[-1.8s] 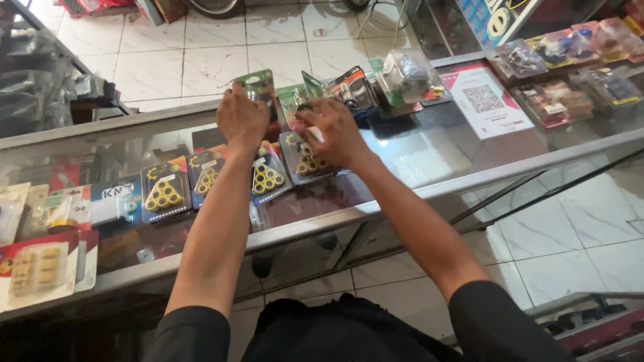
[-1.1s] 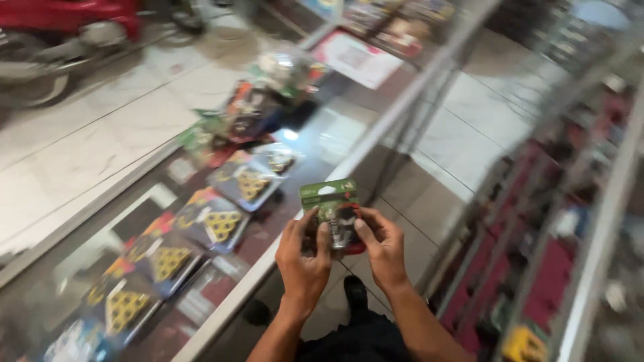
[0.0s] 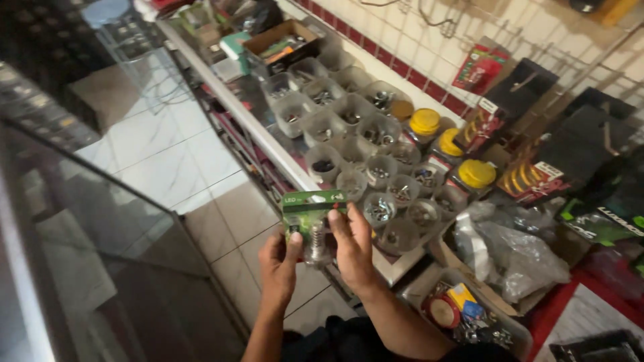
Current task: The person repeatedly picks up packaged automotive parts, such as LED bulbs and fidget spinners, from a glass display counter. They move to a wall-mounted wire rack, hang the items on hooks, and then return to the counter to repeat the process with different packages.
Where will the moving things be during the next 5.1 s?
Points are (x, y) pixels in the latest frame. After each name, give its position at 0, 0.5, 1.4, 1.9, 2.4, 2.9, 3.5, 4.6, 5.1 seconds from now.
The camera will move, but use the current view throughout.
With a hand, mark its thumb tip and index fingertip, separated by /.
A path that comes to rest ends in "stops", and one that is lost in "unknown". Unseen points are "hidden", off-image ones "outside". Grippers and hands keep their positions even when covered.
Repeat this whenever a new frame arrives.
green LED bulb blister pack: (315, 229) (352, 146) (388, 30) (405, 18) (408, 6) (407, 13) (395, 39) stops
left hand: (296, 234)/(300, 229) (333, 150)/(342, 152) (373, 34)/(387, 15) (401, 28)/(400, 19) (417, 11)/outside (406, 22)/outside (269, 193)/(266, 192) outside outside
right hand: (336, 214)/(324, 208) (373, 166)/(378, 159) (403, 50)/(403, 47) (396, 31)/(410, 3) (400, 2)/outside (392, 32)/(402, 17) (319, 180)/(319, 177) outside outside

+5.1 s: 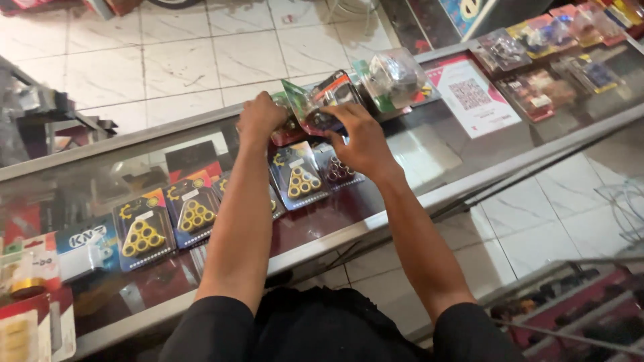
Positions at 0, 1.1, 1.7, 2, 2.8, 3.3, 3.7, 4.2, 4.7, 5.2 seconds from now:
green LED bulb blister pack: (306, 108) (313, 97) (308, 108) (312, 100) (462, 285) outside outside outside outside hidden
left hand: (278, 111)/(268, 102) (283, 104)/(237, 98) (304, 85)/(285, 99) (298, 96)/(291, 99) (436, 257)/(437, 250) outside outside outside outside unknown
right hand: (327, 133)/(323, 107) (310, 123)/(309, 99) (315, 117)/(317, 95) (321, 117)/(325, 90) (490, 282)/(466, 266) outside outside outside outside unknown

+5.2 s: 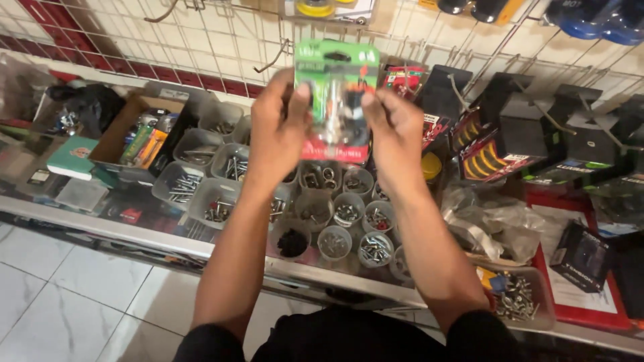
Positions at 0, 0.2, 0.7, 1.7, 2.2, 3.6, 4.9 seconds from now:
green LED bulb blister pack: (336, 102) (335, 92) (339, 86) (345, 79) (316, 31) stops
left hand: (308, 85)/(315, 78) (303, 71)/(313, 65) (317, 75)/(315, 68) (320, 92)/(306, 70) (254, 252)/(244, 240) outside outside
right hand: (366, 96)/(356, 106) (359, 84)/(352, 94) (357, 90)/(360, 93) (369, 106)/(384, 82) (283, 256)/(282, 249) outside outside

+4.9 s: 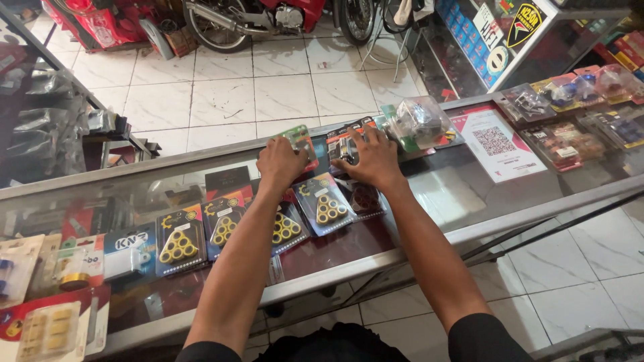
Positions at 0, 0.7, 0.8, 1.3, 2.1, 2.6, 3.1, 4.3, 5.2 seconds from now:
green LED bulb blister pack: (296, 150) (366, 254) (382, 277) outside outside hidden hidden hidden hidden
left hand: (305, 153)/(288, 152) (349, 278)/(341, 243) (361, 300)/(351, 259) outside outside unknown
right hand: (333, 163)/(351, 128) (391, 276)/(396, 246) (407, 301)/(415, 271) outside outside unknown

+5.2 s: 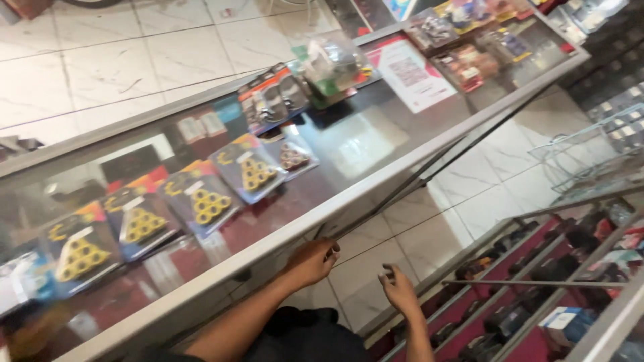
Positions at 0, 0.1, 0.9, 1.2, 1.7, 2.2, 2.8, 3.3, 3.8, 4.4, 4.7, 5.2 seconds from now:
black and orange Osram bulb pack: (265, 103) (265, 103) (265, 103) (265, 103) (332, 37) (327, 31) (329, 36) (378, 9) (458, 94) (585, 235) outside outside
left hand: (336, 257)/(335, 252) (328, 260)/(328, 254) (339, 115)/(323, 89) (333, 81)/(289, 30) (330, 74)/(283, 48) (322, 70)/(266, 40) (322, 76)/(266, 48) (356, 69)/(305, 34) (430, 147)/(384, 99) (515, 233)/(526, 207) (574, 306)/(580, 289) outside
right hand: (379, 273)/(384, 262) (364, 266)/(367, 252) (351, 90)/(345, 83) (340, 76)/(327, 55) (343, 81)/(333, 53) (338, 79)/(331, 51) (340, 83)/(333, 53) (348, 90)/(343, 63) (435, 141)/(413, 139) (535, 260)/(527, 250) (598, 336)/(590, 323) outside

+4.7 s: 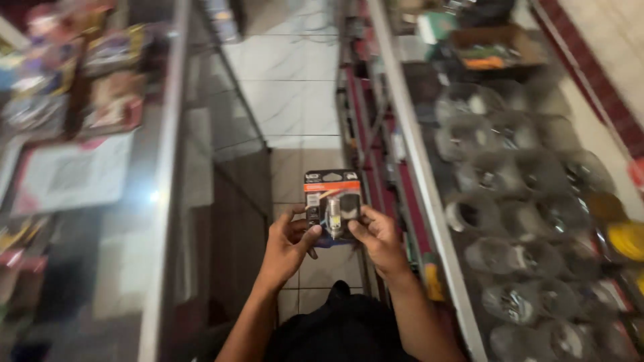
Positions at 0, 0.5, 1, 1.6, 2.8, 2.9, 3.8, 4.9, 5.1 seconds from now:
black and orange Osram bulb pack: (333, 207) (471, 186) (622, 113) outside outside outside outside outside outside
left hand: (318, 228)/(312, 208) (433, 200)/(436, 193) (566, 122)/(576, 110) outside outside outside outside outside (559, 72)/(584, 52)
right hand: (350, 221)/(344, 213) (480, 213)/(477, 201) (603, 148)/outside outside outside outside outside outside (539, 129)/(543, 128)

